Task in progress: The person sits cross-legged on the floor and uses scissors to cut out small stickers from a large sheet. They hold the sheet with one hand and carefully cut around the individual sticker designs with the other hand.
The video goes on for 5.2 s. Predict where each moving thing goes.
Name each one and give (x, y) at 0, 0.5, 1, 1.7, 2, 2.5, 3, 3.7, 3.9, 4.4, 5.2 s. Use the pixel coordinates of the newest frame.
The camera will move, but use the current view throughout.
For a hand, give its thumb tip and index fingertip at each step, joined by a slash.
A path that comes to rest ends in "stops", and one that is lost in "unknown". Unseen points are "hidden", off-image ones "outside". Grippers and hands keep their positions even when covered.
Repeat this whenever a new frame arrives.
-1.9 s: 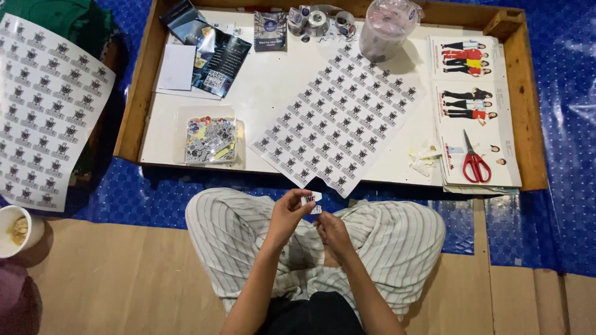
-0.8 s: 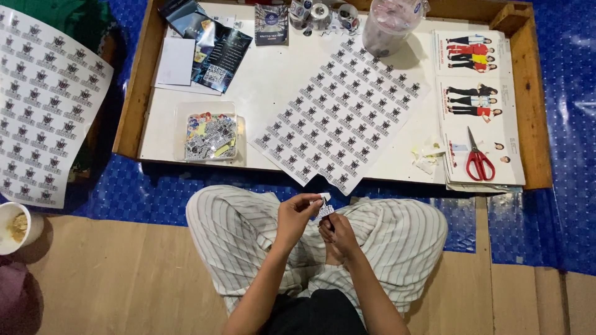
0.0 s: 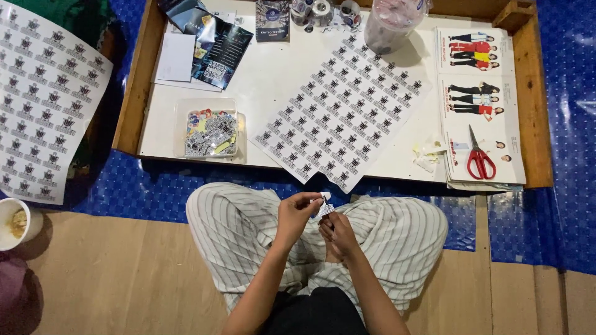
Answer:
small black-and-white logo sticker: (324, 205) (325, 203) (326, 203) (324, 202) (319, 200) (323, 209) (330, 216) (326, 203) (332, 210) (339, 206) (327, 195)
small black snips: (328, 220) (329, 219) (328, 218) (329, 217) (328, 218) (344, 208) (420, 177) (436, 163) (376, 184) (351, 197) (338, 217)
left hand: (323, 204)/(322, 196) (324, 202)/(323, 195) (326, 202)/(324, 194) (323, 202)/(323, 194) (319, 199)/(315, 184) (324, 209)/(317, 198) (331, 215)/(321, 208) (330, 210)/(322, 201) (332, 217)/(326, 208) (336, 212)/(334, 208) (329, 199)/(327, 194)
right hand: (332, 207)/(332, 224) (333, 207)/(332, 224) (332, 207)/(332, 223) (330, 209)/(333, 224) (333, 205)/(332, 225) (329, 208)/(331, 209) (410, 174)/(408, 182) (431, 164)/(433, 160) (371, 179)/(367, 181) (341, 201)/(340, 202) (342, 208)/(337, 226)

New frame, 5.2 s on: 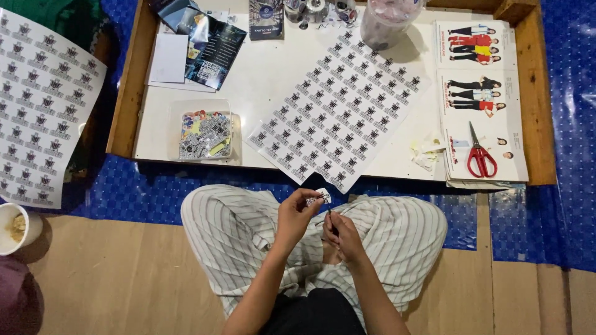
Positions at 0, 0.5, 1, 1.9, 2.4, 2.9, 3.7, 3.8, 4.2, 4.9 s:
small black-and-white logo sticker: (319, 197) (319, 198) (320, 199) (321, 198) (322, 201) (323, 204) (318, 203) (318, 203) (322, 205) (334, 211)

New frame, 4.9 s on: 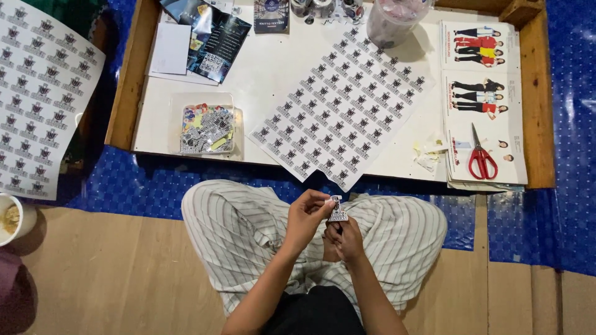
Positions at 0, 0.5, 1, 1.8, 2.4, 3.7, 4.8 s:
right hand: (341, 212)/(338, 226) (342, 211)/(339, 225) (342, 211)/(340, 226) (340, 212)/(340, 227) (342, 213)/(339, 227) (350, 209)/(346, 229) (353, 208)/(351, 229)

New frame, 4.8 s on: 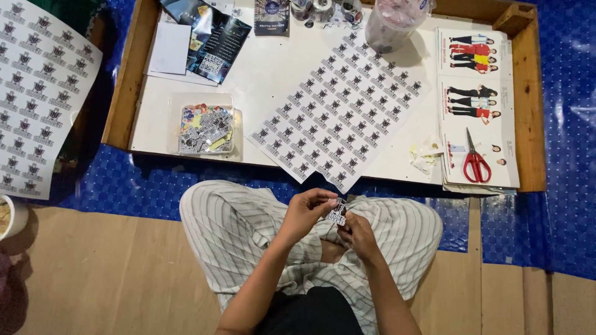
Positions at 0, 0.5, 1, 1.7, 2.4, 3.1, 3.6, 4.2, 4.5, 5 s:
small black-and-white logo sticker: (337, 211) (332, 213) (327, 210) (329, 201) stops
small black snips: (345, 220) (342, 212) (341, 208) (341, 210) (342, 210) (341, 210) (341, 210) (342, 211) (342, 211) (355, 202)
left hand: (336, 207)/(336, 197) (330, 208)/(333, 200) (329, 203)/(332, 194) (336, 197)/(329, 186) (336, 199)/(327, 187) stops
right hand: (350, 207)/(348, 227) (348, 209)/(350, 231) (349, 209)/(355, 228) (350, 205)/(346, 226) (349, 208)/(349, 230) (348, 209)/(353, 230) (347, 207)/(353, 230) (348, 208)/(350, 230) (348, 207)/(348, 230) (360, 197)/(352, 214)

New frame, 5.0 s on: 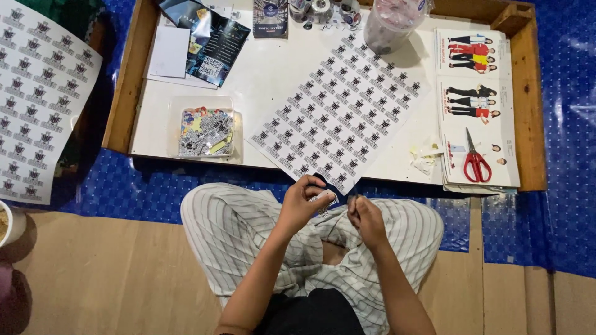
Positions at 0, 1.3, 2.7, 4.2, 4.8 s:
small black snips: (355, 203) (438, 168) (342, 196) (328, 209) (328, 210)
left hand: (333, 200)/(324, 186) (326, 194)/(323, 187) (322, 199)/(320, 190) (326, 194)/(311, 192) (328, 192)/(312, 192)
right hand: (359, 197)/(352, 215) (432, 166)/(432, 161) (332, 199)/(331, 201) (337, 200)/(324, 220) (336, 199)/(325, 220)

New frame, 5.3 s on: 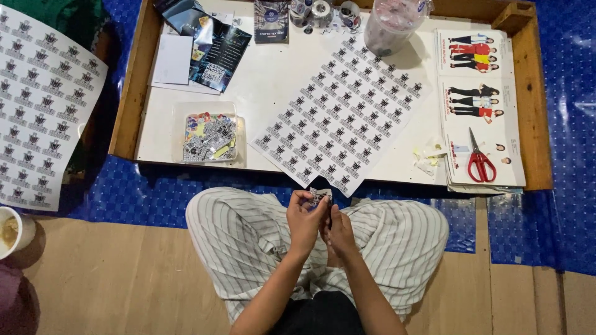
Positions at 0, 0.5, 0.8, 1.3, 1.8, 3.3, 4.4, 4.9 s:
small black-and-white logo sticker: (319, 197) (319, 197) (317, 198) (316, 195) (318, 191) (323, 182) (325, 181) (328, 181)
left hand: (328, 200)/(312, 199) (327, 198)/(311, 199) (325, 200)/(310, 200) (323, 200)/(310, 196) (324, 198)/(311, 190) (333, 191)/(327, 181) (334, 195)/(330, 182) (335, 196)/(332, 182)
right hand: (339, 205)/(329, 224) (338, 205)/(329, 225) (338, 206)/(330, 225) (337, 206)/(331, 228) (338, 205)/(333, 227) (343, 197)/(334, 218) (344, 199)/(342, 222) (346, 200)/(343, 223)

